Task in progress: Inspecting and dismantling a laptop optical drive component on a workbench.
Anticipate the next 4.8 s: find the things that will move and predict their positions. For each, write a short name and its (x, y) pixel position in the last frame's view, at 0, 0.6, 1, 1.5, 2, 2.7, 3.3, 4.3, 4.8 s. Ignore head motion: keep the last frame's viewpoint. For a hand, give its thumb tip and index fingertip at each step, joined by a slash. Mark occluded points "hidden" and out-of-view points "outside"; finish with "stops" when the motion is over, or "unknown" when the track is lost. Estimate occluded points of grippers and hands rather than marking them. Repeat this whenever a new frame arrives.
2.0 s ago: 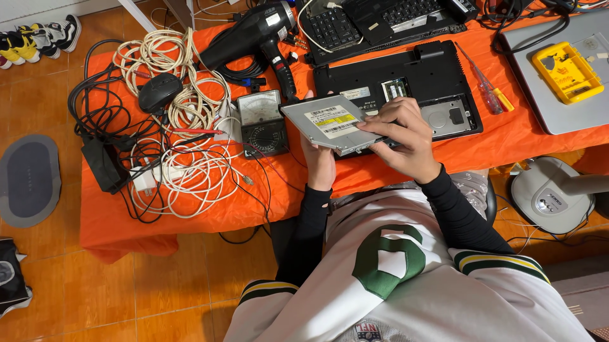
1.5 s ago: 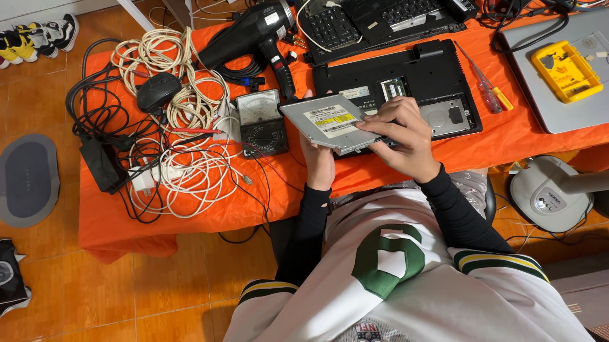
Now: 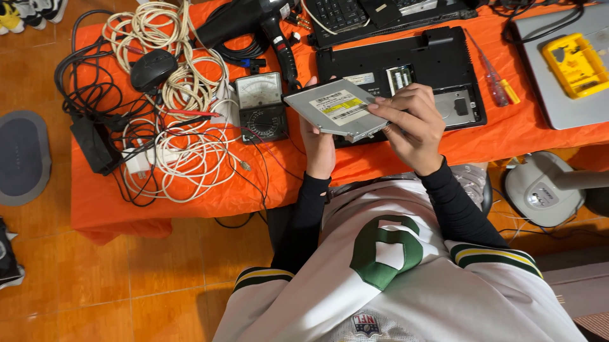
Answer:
silver laptop optical drive: (339, 108) (341, 107) (339, 108) (339, 108) (340, 107) (341, 106) (342, 105) (359, 113) (350, 107)
left hand: (330, 114)/(313, 83) (325, 123)/(314, 89) (320, 134)/(323, 99) (311, 150)/(318, 93) (322, 140)/(332, 107) (311, 147)/(331, 104) (317, 148)/(331, 103) (285, 142)/(332, 104) (333, 127)/(329, 107)
right hand: (382, 122)/(373, 105) (389, 119)/(376, 105) (383, 119)/(370, 110) (382, 119)/(371, 110) (383, 119)/(373, 108) (385, 115)/(375, 107) (386, 113)/(376, 97) (401, 104)/(395, 99) (412, 93)/(410, 70)

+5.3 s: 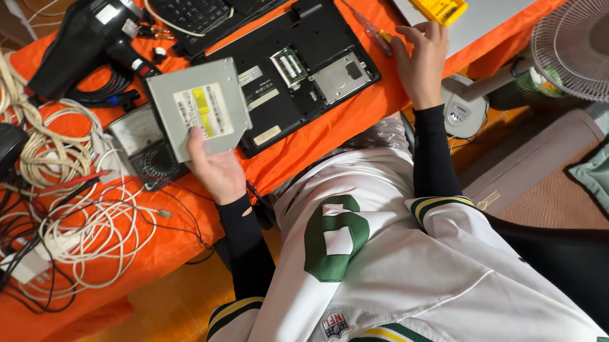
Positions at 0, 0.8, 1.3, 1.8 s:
long yellow-handled screwdriver: (375, 28) (421, 2) hidden hidden
left hand: (197, 131)/(186, 105) (200, 134)/(194, 116) (199, 134)/(190, 115) (195, 138)/(187, 118)
right hand: (396, 41)/(399, 32) (449, 3)/outside unknown

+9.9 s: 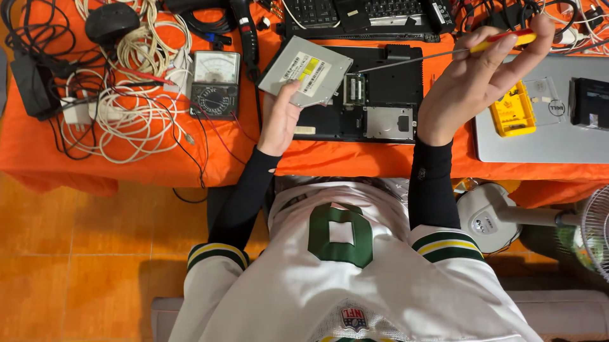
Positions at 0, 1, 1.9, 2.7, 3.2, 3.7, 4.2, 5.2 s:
silver laptop optical drive: (305, 72) (318, 69) (321, 55) (315, 48) (314, 48) (312, 56) (320, 52) (322, 55)
long yellow-handled screwdriver: (452, 52) (495, 24) (463, 22) (443, 3) (438, 7) (435, 11) (446, 3) (409, 23)
left hand: (295, 82)/(303, 67) (307, 87)/(307, 69) (314, 76)/(311, 75) (309, 62)/(306, 57) (307, 63)/(307, 50) (304, 69)/(310, 56) (316, 65)/(321, 53) (317, 68)/(318, 56)
right hand: (509, 44)/(531, 29) (561, 12)/outside (519, 9)/outside outside outside outside outside (460, 1)/(463, 1)

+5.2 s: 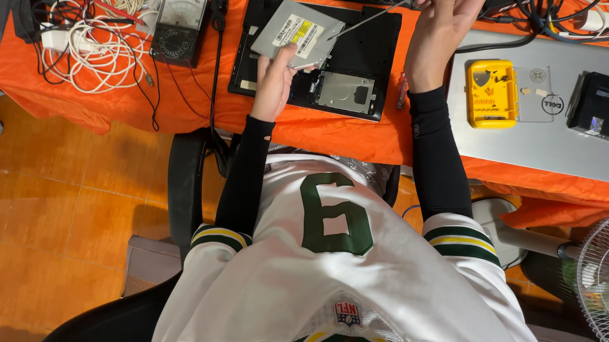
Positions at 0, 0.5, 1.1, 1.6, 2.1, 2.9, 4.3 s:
long yellow-handled screwdriver: (391, 9) (389, 10) (401, 4) (384, 15) (377, 27) stops
right hand: outside outside outside outside/(440, 7) (417, 7)/(429, 13) (420, 3)/(429, 5) outside

